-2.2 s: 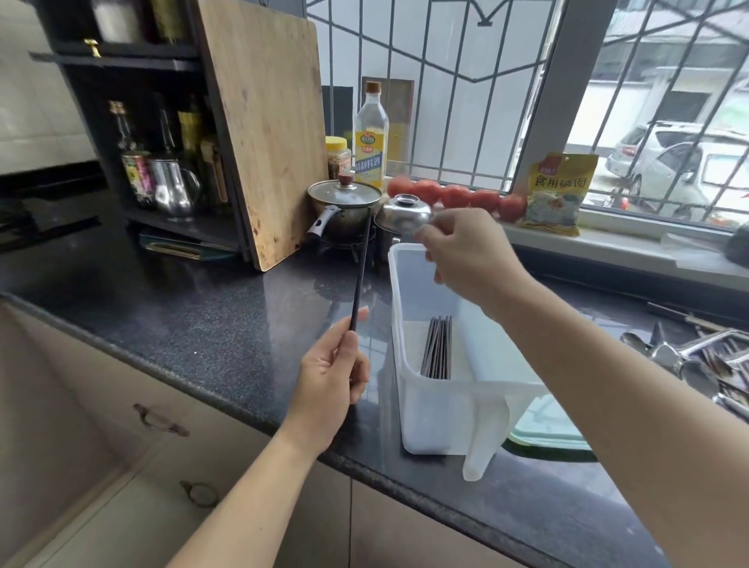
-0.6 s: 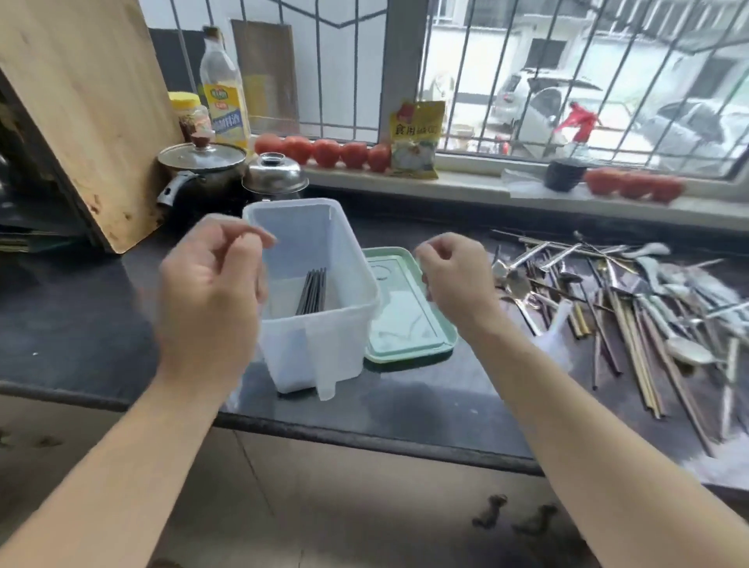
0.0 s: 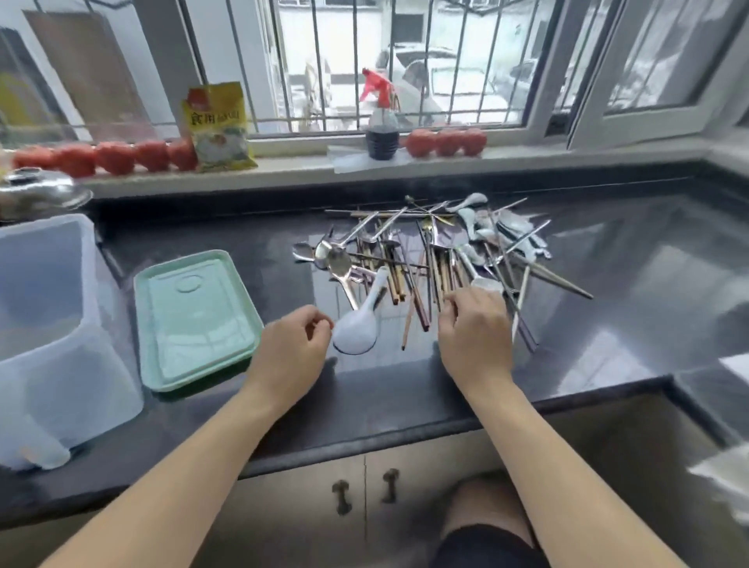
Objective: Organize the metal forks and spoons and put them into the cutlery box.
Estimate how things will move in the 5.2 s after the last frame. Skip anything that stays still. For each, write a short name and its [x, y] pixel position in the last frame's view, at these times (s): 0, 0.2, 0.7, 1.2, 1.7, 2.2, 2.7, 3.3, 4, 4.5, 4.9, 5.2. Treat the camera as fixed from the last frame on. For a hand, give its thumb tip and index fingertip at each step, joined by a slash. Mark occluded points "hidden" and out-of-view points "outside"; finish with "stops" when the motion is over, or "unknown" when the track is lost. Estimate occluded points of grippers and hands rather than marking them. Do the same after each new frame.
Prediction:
small metal fork: hidden hidden hidden [470, 206] [302, 256] [294, 255] [314, 241] [316, 240] [318, 243] [315, 241] [305, 241] [299, 237]
small pale plastic paddle: hidden hidden hidden hidden [508, 218] [508, 218] [508, 218] [516, 219] [531, 230] [525, 229] stops
bunch of wooden chopsticks: [439, 279] [439, 279] [439, 279] [439, 279] [439, 279] [439, 279] [457, 316] [442, 313] [442, 313] [442, 313] [442, 313] [433, 305]
left hand: [320, 321]/[331, 330] [337, 290]/[346, 295] [339, 280]/[344, 299] [326, 281]/[338, 295] [308, 264]/[333, 270] [293, 271]/[309, 276] [309, 250]/[326, 263] [312, 251]/[329, 264] [314, 253]/[329, 266] [313, 251]/[329, 267] [301, 251]/[319, 265] [296, 250]/[314, 261]
right hand: [453, 307]/[450, 309] [446, 316]/[444, 313] [479, 246]/[481, 253] [477, 178]/[478, 181] [331, 275]/[340, 281] [399, 251]/[388, 248] [440, 257]/[445, 247] [517, 250]/[515, 245] [518, 258]/[536, 248] [513, 256]/[525, 244] [406, 230]/[413, 218] [367, 253]/[369, 237]

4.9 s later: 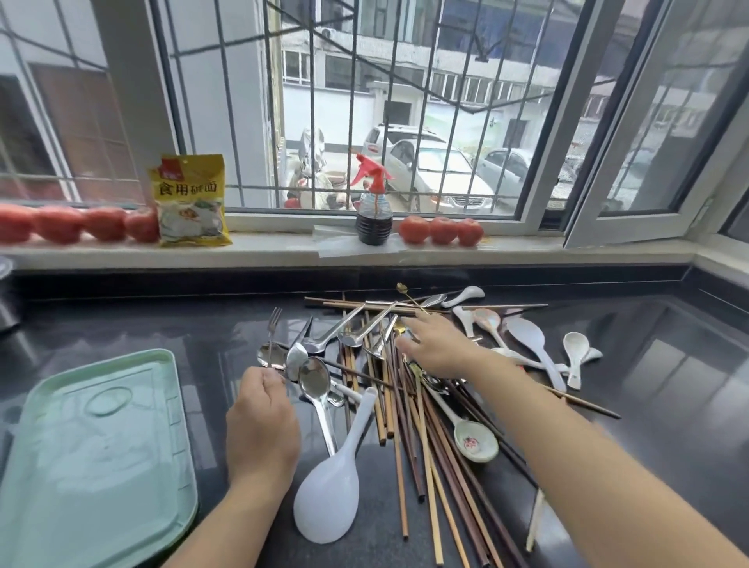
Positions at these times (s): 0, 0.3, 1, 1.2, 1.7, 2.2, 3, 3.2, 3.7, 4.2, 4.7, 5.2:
black chopstick: hidden hidden hidden hidden hidden [414, 231] outside outside outside hidden hidden hidden
small metal fork: [269, 357] [263, 351] [259, 350] [260, 336] [261, 336] [262, 337] hidden hidden hidden hidden hidden hidden
bunch of wooden chopsticks: [439, 463] [431, 453] [420, 436] stops
left hand: [262, 372]/[285, 389] [256, 369]/[278, 385] [257, 364]/[281, 379] [259, 348]/[279, 366] [258, 347]/[277, 368] [257, 350]/[275, 370] outside unknown
right hand: [396, 336]/[404, 317] [349, 364]/[352, 339] [403, 332]/[382, 321] [422, 301]/[411, 298] [436, 289]/[426, 290] [419, 228]/[422, 226] outside outside outside outside outside outside

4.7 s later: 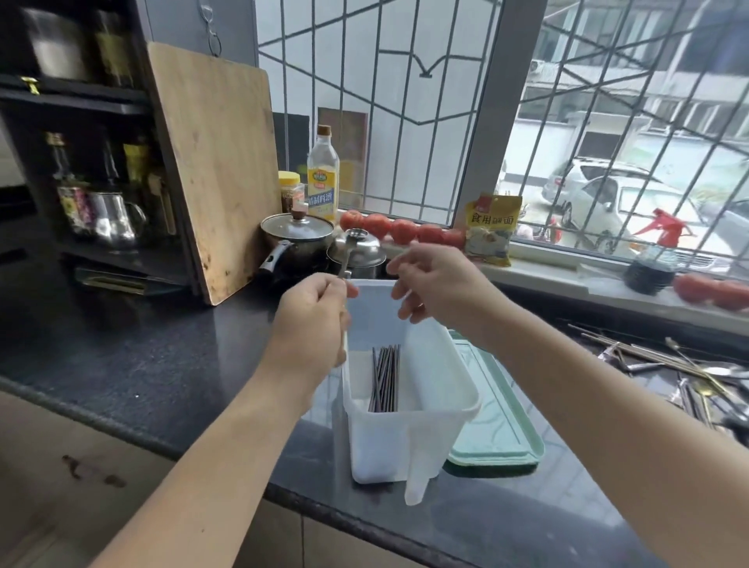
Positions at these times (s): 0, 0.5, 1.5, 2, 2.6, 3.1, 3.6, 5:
small metal fork: [343, 275] [313, 305] [373, 339] [365, 372] [363, 387] stops
white plastic rice paddle: [634, 481] [634, 481] [634, 481] [634, 481] [634, 481] [634, 481] [613, 511] [658, 498]
left hand: [335, 284]/[357, 298] [303, 316]/[327, 329] [297, 373]/[307, 380] [292, 385]/[305, 391] [347, 310]/[367, 303] [582, 476]/[596, 468] [633, 470]/[622, 443] [634, 428]/[632, 421]
right hand: [399, 271]/[387, 279] [384, 395]/[387, 409] [389, 306]/[385, 322] [369, 363]/[366, 373] [483, 301]/[463, 302] outside/[731, 480] [622, 434]/[604, 416] [684, 411]/[680, 437]

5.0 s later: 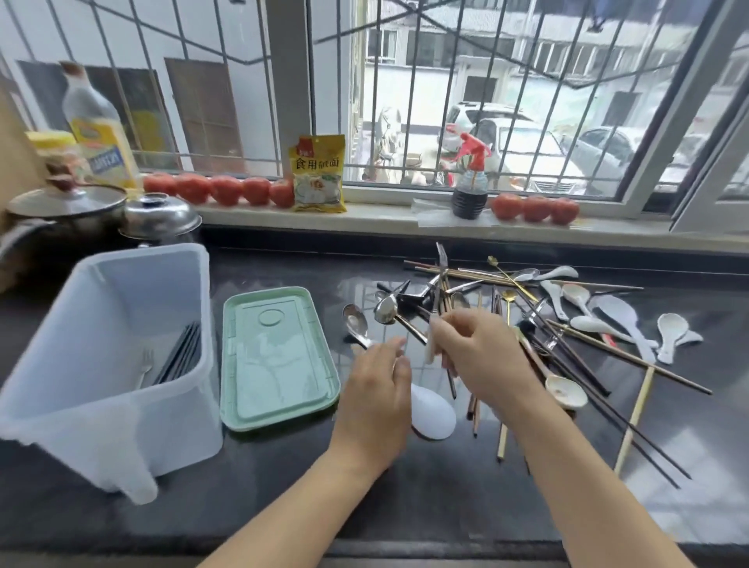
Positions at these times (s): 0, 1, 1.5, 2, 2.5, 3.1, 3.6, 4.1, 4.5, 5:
small metal table knife: [437, 299] [128, 337] [138, 346] [131, 349] [147, 373] [141, 378] [143, 371] stops
left hand: [399, 350]/[410, 342] outside/[7, 398] [2, 408]/[8, 431] [7, 405]/[9, 433] [13, 408]/[13, 435] [16, 408]/[19, 433] [16, 409]/[19, 435] outside [418, 366]/[426, 353] [399, 318]/[408, 306]
right hand: [436, 323]/[432, 348] [118, 284]/[130, 294] [152, 323]/[137, 336] [142, 325]/[124, 335] [149, 347]/[151, 355] [144, 356]/[135, 354] [139, 328]/[130, 335] [225, 242]/[200, 243] [531, 351]/[510, 355] [517, 290]/[518, 296]

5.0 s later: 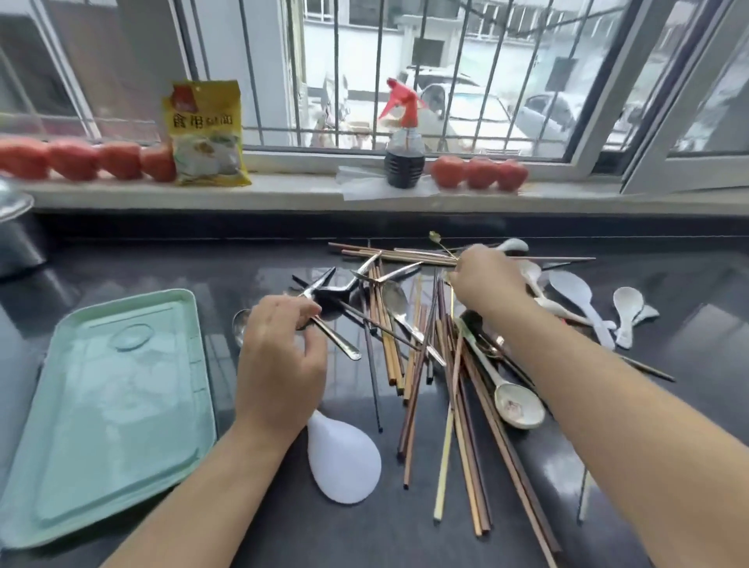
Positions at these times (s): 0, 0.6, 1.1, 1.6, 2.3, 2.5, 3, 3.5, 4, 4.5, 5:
gold flower-shaped spoon: [452, 305] [455, 283] [306, 272] [273, 283] [272, 305] [62, 239] hidden hidden outside outside outside
gold long-handled flower spoon: [452, 254] [452, 254] [452, 254] [459, 263] [365, 293] [188, 229] [63, 306] outside [25, 423] stops
left hand: [306, 329]/[317, 311] [303, 326]/[316, 306] [299, 295]/[327, 326] [273, 300]/[301, 319] [269, 314]/[303, 325] [62, 284]/[132, 306] unknown
right hand: [461, 275]/[462, 281] [446, 257]/[464, 269] [301, 266]/[299, 275] [472, 263]/[486, 265] [371, 345]/[367, 360] [173, 336]/[165, 360] outside outside outside outside outside

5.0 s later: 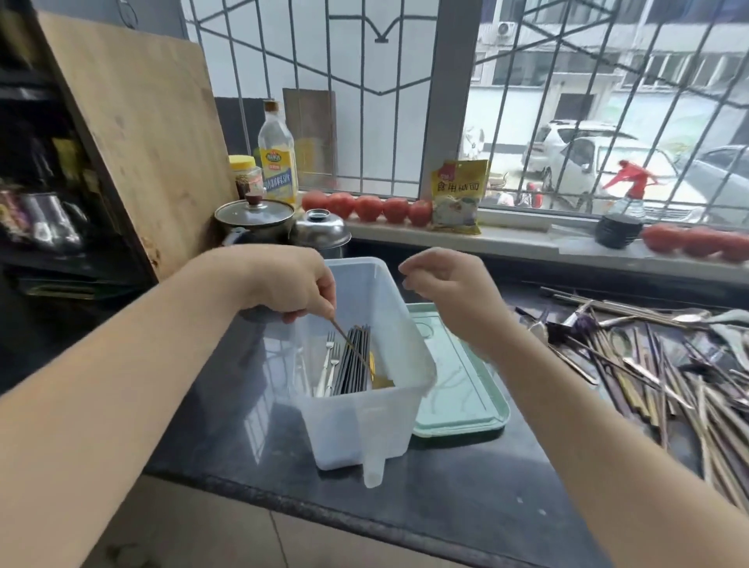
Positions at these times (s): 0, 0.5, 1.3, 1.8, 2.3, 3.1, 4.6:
gold flower-shaped spoon: [349, 343] [377, 364] hidden hidden hidden hidden hidden
metal spoon: [659, 366] [659, 366] [659, 366] [659, 366] [653, 348] [463, 288] [509, 306]
metal spoon: hidden hidden hidden hidden hidden [547, 334] [517, 318]
left hand: [335, 306]/[329, 313] [372, 347]/[372, 347] [529, 352]/[554, 344] [573, 359]/[590, 352] [564, 354]/[576, 351] [474, 313]/[486, 304] [528, 338]/[542, 318]
right hand: [411, 276]/[398, 271] [481, 321]/[475, 314] [566, 357]/[552, 353] [696, 381]/[681, 376] [637, 300]/[638, 304] [599, 325]/[593, 335] [591, 321]/[579, 331]

